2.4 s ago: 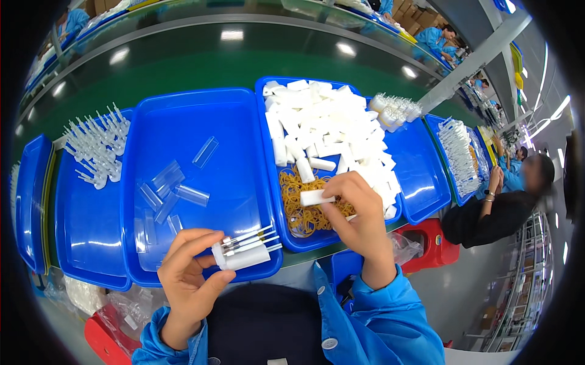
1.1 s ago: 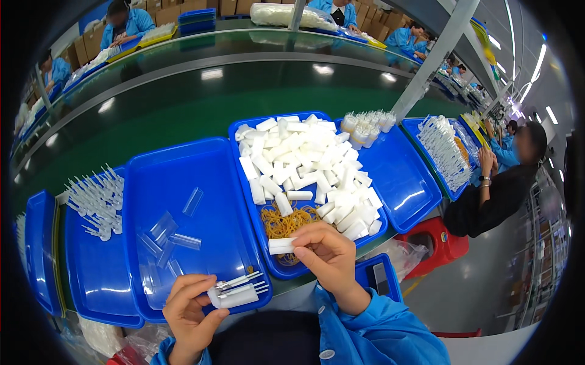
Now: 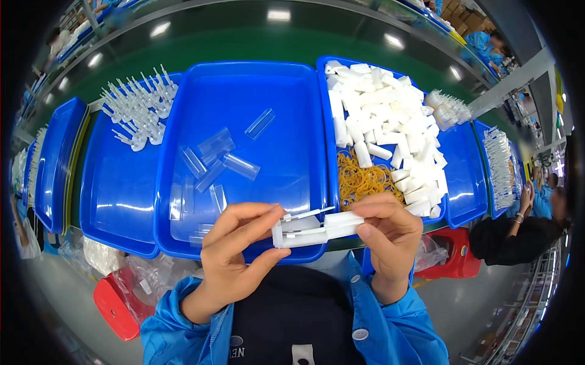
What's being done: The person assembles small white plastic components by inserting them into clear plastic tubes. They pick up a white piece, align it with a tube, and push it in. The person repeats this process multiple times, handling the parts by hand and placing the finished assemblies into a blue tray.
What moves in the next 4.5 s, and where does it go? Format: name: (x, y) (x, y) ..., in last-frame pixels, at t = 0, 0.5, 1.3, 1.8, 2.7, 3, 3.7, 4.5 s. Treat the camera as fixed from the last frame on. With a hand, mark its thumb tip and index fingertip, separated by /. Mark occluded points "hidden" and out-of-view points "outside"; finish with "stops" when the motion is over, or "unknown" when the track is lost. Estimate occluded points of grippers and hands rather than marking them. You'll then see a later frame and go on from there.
white plastic insert: (343, 224) (334, 227) (305, 234) (302, 233) hidden hidden hidden hidden
white plastic insert: (379, 151) (379, 151) (380, 154) (359, 209) (343, 228) (346, 227) (313, 234) hidden
left hand: (287, 250)/(280, 210) (289, 251)/(281, 212) (287, 252)/(280, 213) (286, 251)/(278, 209) (291, 254)/(286, 214) (293, 254)/(289, 215) (298, 257)/(296, 218) (289, 249)/(281, 214)
right hand: (358, 229)/(358, 209) (347, 234)/(351, 214) (383, 157)/(387, 152) (368, 216)/(369, 205) (350, 234)/(351, 220) (346, 231)/(350, 216) (322, 248)/(322, 238) (363, 162)/(363, 144)

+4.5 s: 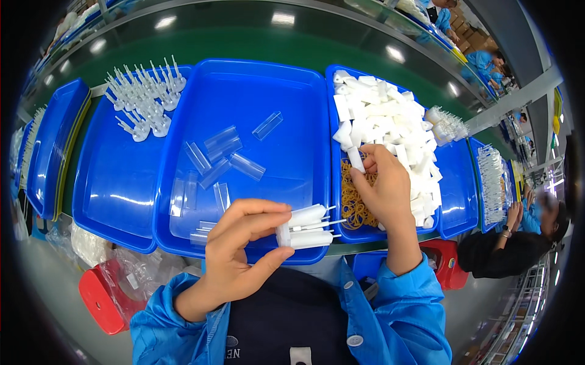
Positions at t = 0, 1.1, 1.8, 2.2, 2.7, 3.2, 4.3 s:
white pronged plastic assembly: (303, 228) (300, 227) (303, 226) (302, 229) (280, 226) (187, 166) (267, 207)
white plastic insert: (356, 160) (371, 174) (342, 224) (315, 230) (289, 230) hidden hidden
left hand: (292, 250)/(288, 215) (286, 249)/(280, 208) (288, 249)/(284, 206) (293, 254)/(290, 209) (270, 251)/(263, 210) (157, 188)/(166, 160) (251, 232)/(241, 191)
right hand: (364, 170)/(366, 153) (373, 182)/(380, 174) (357, 229)/(358, 217) (328, 241)/(331, 227) (309, 237)/(304, 215) (235, 166)/(217, 134) (325, 207)/(319, 192)

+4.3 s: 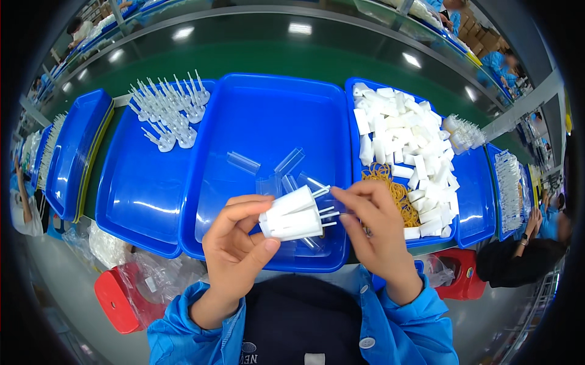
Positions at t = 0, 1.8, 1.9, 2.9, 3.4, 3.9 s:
white pronged plastic assembly: (291, 216) (303, 220) (305, 221) (311, 218) (316, 217) (269, 200)
clear plastic sleeve: hidden (348, 225) (345, 226) (348, 203) (322, 215) (278, 211)
left hand: (276, 240)/(266, 201) (294, 248)/(306, 228) (294, 249)/(306, 229) (305, 243)/(301, 215) (306, 240)/(302, 210) (257, 222)/(245, 185)
right hand: (346, 217)/(340, 202) (363, 228)/(367, 210) (361, 228)/(365, 210) (303, 239)/(366, 183) (299, 242)/(340, 196) (321, 234)/(324, 217)

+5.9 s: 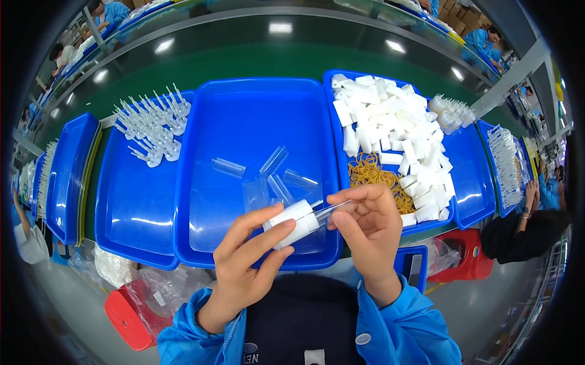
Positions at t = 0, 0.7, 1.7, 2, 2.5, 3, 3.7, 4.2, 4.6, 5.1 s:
white pronged plastic assembly: (294, 222) (269, 208) (270, 224) (275, 224) (278, 225) (280, 221) (289, 225) (286, 219) (225, 202) (247, 211)
clear plastic sleeve: (333, 213) (277, 212) hidden hidden hidden hidden hidden hidden hidden hidden
clear plastic sleeve: (301, 180) (301, 180) (343, 197) (346, 205) (330, 216) (328, 217) (325, 206) (293, 215) (235, 207) hidden
left hand: (289, 247)/(290, 222) (270, 235)/(249, 201) (269, 248)/(258, 213) (274, 248)/(265, 218) (276, 252)/(268, 221) (276, 244)/(277, 220) (288, 248)/(282, 221) (290, 242)/(270, 214) (231, 226)/(206, 191) (250, 235)/(234, 204)
right hand: (327, 223)/(345, 183) (302, 219)/(316, 171) (362, 206)/(357, 185) (356, 213)/(359, 193) (346, 213)/(346, 198) (340, 216)/(343, 202) (314, 228)/(335, 183) (279, 243)/(304, 196) (284, 239)/(279, 230) (295, 207)/(298, 192)

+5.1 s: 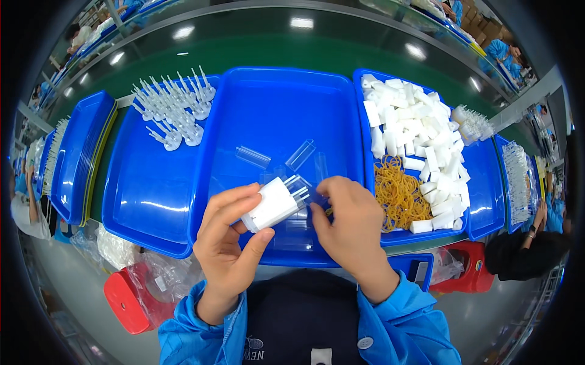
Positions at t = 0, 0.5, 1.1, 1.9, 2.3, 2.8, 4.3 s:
white pronged plastic assembly: (271, 204) (282, 213) (287, 218) (292, 221) (293, 217) (291, 217) (304, 223)
clear plastic sleeve: (315, 196) (352, 200) (352, 207) (344, 214) (343, 213) (342, 212) (342, 209)
left hand: (271, 229)/(259, 196) (282, 236)/(274, 205) (286, 241)/(281, 210) (289, 243)/(286, 211) (287, 241)/(287, 212) (289, 240)/(291, 217) (297, 247)/(305, 219)
right hand: (316, 204)/(322, 189) (355, 213)/(356, 191) (367, 206)/(369, 191) (364, 207)/(361, 193) (357, 213)/(358, 200) (354, 211)/(355, 196) (346, 215)/(357, 187)

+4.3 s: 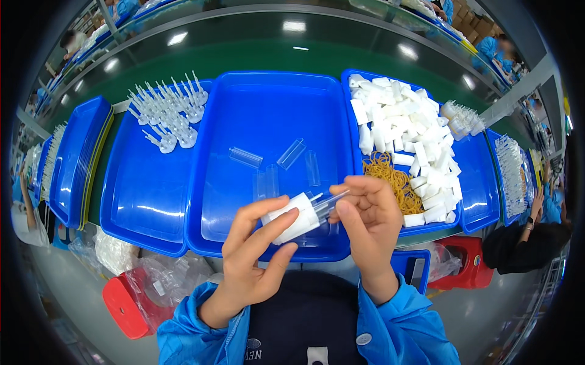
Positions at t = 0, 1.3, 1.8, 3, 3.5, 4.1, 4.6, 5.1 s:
white pronged plastic assembly: (294, 219) (273, 211) (283, 220) (291, 220) (293, 221) (305, 218) (265, 208) (262, 215)
clear plastic sleeve: hidden (345, 198) (354, 201) (342, 214) (341, 211) (336, 195) (272, 213) hidden
left hand: (288, 242)/(294, 215) (273, 237)/(260, 197) (284, 245)/(276, 207) (287, 243)/(284, 210) (290, 243)/(296, 219) (304, 240)/(267, 205) (262, 227)/(240, 191) (247, 228)/(244, 195)
right hand: (336, 209)/(345, 182) (352, 207)/(351, 187) (361, 213)/(366, 194) (342, 222)/(352, 200) (340, 218)/(347, 192) (297, 245)/(351, 178) (326, 219)/(334, 198) (392, 184)/(394, 180)

